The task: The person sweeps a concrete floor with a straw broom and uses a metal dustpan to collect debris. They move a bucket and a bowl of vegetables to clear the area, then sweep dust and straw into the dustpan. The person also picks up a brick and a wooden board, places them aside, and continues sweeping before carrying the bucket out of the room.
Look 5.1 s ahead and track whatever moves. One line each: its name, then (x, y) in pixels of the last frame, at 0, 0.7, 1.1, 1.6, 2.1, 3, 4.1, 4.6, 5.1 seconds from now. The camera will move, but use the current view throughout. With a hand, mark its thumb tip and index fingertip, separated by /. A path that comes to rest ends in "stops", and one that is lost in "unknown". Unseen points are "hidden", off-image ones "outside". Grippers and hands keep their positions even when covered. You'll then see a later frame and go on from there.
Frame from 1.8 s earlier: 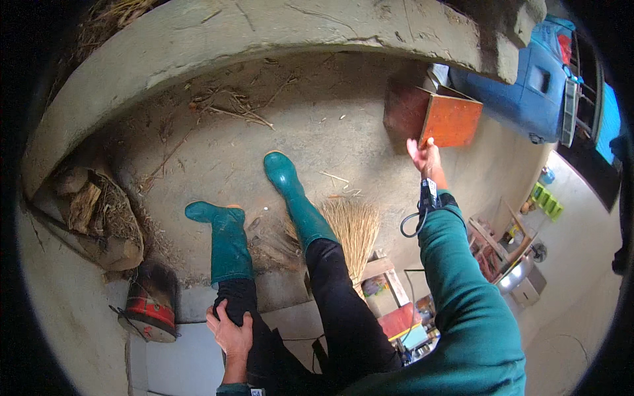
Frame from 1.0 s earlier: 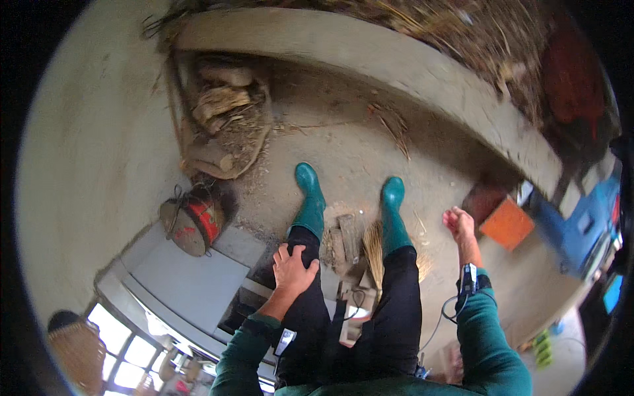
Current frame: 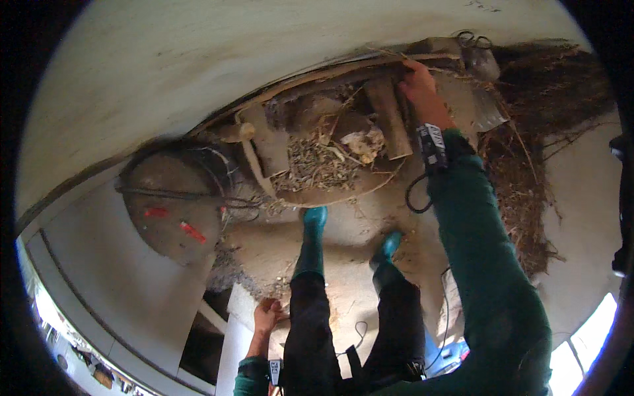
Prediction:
long light wooden stick: (317, 77) (441, 59) hidden hidden hidden outside stops
dark metal pipe: (337, 81) (491, 74) hidden hidden hidden (592, 69) hidden (499, 62) (499, 62)
short pale log: (236, 132) (236, 132) (236, 132) (236, 132) (236, 132) (236, 132) (242, 132) (314, 155) (314, 155)
left hand: (276, 300)/(279, 302) (316, 312)/(316, 311) (296, 308)/(295, 310) (294, 306)/(293, 302) (302, 324)/(303, 322) (328, 365)/(327, 363) (313, 314)/(315, 315) (273, 236)/(266, 233) (255, 184)/(249, 184)
right hand: (403, 63)/(407, 63) (511, 53)/(502, 49) unknown

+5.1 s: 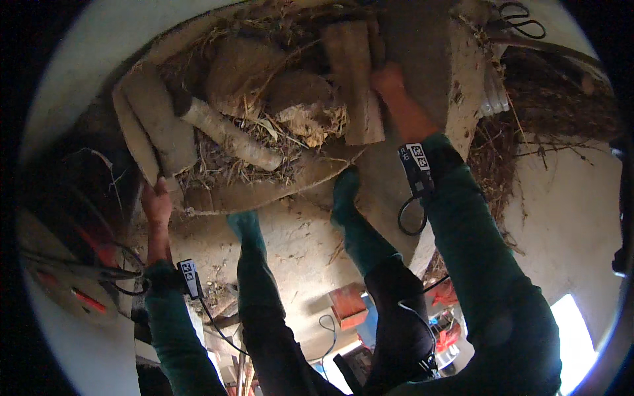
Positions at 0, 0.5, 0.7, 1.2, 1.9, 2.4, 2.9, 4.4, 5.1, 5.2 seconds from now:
cardboard box: (253, 114) (269, 168) (291, 213) (398, 286) (524, 193) (482, 157) (486, 158) (510, 201) stops
left hand: (160, 178)/(154, 177) (162, 252)/(157, 245) (165, 287)/(157, 283) (204, 321)/(194, 318) (486, 195)/(457, 179) (191, 382)/(179, 378) outside (246, 392)/(246, 386) (287, 376)/(291, 374) (286, 380)/(289, 378)
right hand: (371, 74)/(377, 72) (367, 136)/(369, 132) (396, 178)/(398, 173) (464, 259)/(460, 259) (494, 247)/(490, 240) (491, 198)/(483, 201) (503, 203)/(489, 196) (451, 273)/(450, 267) (383, 316)/(386, 303) (357, 323)/(360, 311)

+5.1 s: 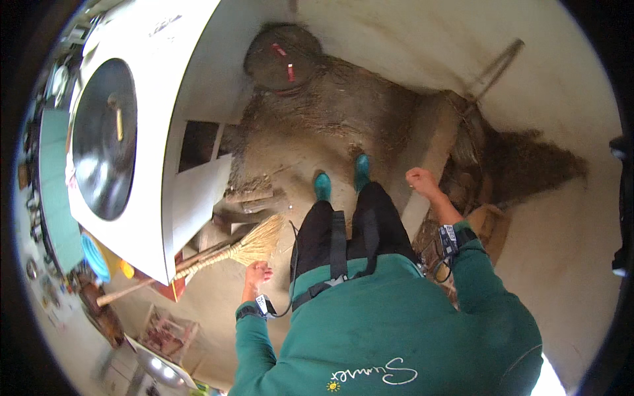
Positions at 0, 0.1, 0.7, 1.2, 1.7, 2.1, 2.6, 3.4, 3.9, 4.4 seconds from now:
straw broom: (233, 251) (233, 251) (233, 251) (239, 247) (239, 259) (254, 269) (255, 264) (255, 266) (250, 270) (249, 268)
brown split log: (250, 195) (250, 195) (250, 195) (250, 195) (250, 195) (250, 195) (246, 196) (253, 196) (340, 202) hidden
left hand: (263, 263)/(266, 265) (263, 261)/(267, 262) (266, 300)/(267, 300) (183, 272)/(184, 269) (196, 284)/(193, 279) (223, 322)/(218, 319) (219, 323)/(216, 323) (221, 325)/(216, 322) (218, 316)/(214, 315) (218, 318)/(215, 315)
right hand: (408, 177)/(409, 178) (397, 170)/(398, 171) (400, 156)/(401, 158) (428, 254)/(432, 254) (363, 254)/(365, 253) (282, 209)/(277, 202) (267, 198)/(263, 184) (269, 207)/(274, 196) (348, 221)/(348, 222) (385, 189)/(396, 175)

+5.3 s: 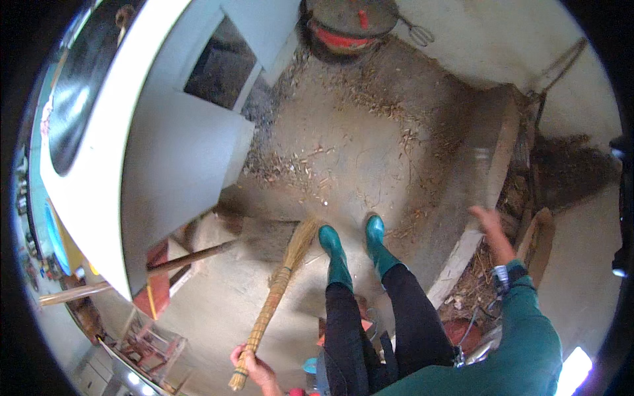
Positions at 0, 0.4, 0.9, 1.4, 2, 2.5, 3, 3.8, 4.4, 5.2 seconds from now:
straw broom: (280, 282) (296, 295) (447, 237) (476, 186) (485, 139) (554, 155) (565, 222) (424, 380) (571, 247) (503, 127)
left hand: (249, 353)/(240, 348) (272, 339)/(260, 330) (441, 325)/(435, 294) (279, 337)/(271, 329) (256, 281)/(255, 278) (272, 151)/(268, 154) (334, 88)/(329, 92) (371, 65)/(363, 69) (361, 87)/(356, 89) (320, 64)/(317, 70)
right hand: (473, 210)/(478, 214) (436, 226)/(439, 220) (419, 243)/(417, 257) (471, 188)/(467, 195) (478, 144)/(473, 154) (559, 177)/(551, 173) (556, 260)/(552, 266) (406, 386)/(401, 391) (565, 274)/(564, 284) (496, 135)/(502, 144)

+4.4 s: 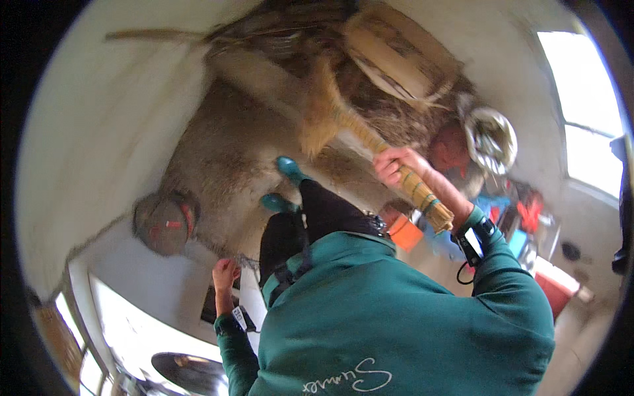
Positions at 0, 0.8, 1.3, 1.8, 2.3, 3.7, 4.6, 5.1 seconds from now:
straw broom: (359, 129) (238, 134) (235, 145) (242, 142) (238, 146) (240, 139) stops
red lighter: (172, 224) (172, 224) (173, 226) (162, 230) (153, 238) (100, 299) stops
red lighter: (155, 230) (155, 230) (155, 230) (155, 232) (148, 244) (90, 292) stops
metal fire tongs: (161, 200) (161, 200) (161, 200) (161, 200) (161, 200) (183, 238) (168, 252) (142, 249)
left hand: (232, 261)/(233, 261) (215, 261)/(218, 260) (180, 227)/(181, 233) (159, 229)/(161, 239) (152, 235)/(154, 235) (200, 230)/(206, 234) (189, 254)/(190, 254) (170, 264)/(173, 266)
right hand: (379, 154)/(390, 157) (253, 140)/(261, 141) (260, 151)/(264, 149) (267, 155)/(270, 152) (266, 163)/(269, 160) (273, 146)/(275, 141) (272, 153)/(273, 146) (274, 148)/(277, 143)

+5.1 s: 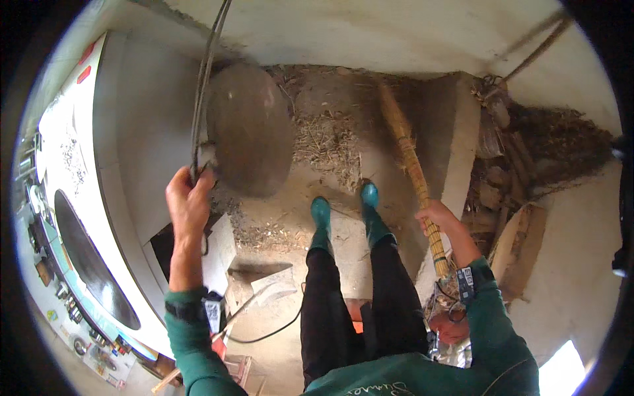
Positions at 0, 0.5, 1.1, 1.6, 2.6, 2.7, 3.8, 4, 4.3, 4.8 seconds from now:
straw broom: (412, 168) (447, 162) (427, 158) (398, 166) (382, 166) (389, 145) (377, 180) (377, 180) (377, 180) (408, 173)
metal fire tongs: (200, 109) (245, 249) (268, 280) (279, 284) (288, 284) (288, 285) (307, 296) stops
round wooden lid: (250, 131) (276, 252) (289, 281) (288, 278) (299, 282) (297, 279) (321, 298) (324, 300) (320, 298) (325, 296)
red and black metal bucket: hidden (248, 111) (248, 111) (248, 111) (248, 111) (248, 111) (248, 155) (259, 217) (264, 248) (264, 248)
left hand: (205, 172)/(205, 178) (264, 279)/(264, 281) (286, 305)/(286, 310) (296, 304)/(296, 308) (307, 303)/(308, 305) (307, 300)/(308, 302) (332, 326)/(331, 328) (333, 326)/(332, 329) (335, 329)/(333, 329) (334, 330)/(336, 334)
right hand: (416, 215)/(421, 214) (448, 186)/(454, 195) (431, 182)/(438, 186) (439, 207)/(446, 205) (423, 204)/(432, 198) (431, 188)/(437, 180) (285, 170)/(293, 169) (293, 222)/(298, 216) (355, 196)/(357, 183) (467, 207)/(470, 196)

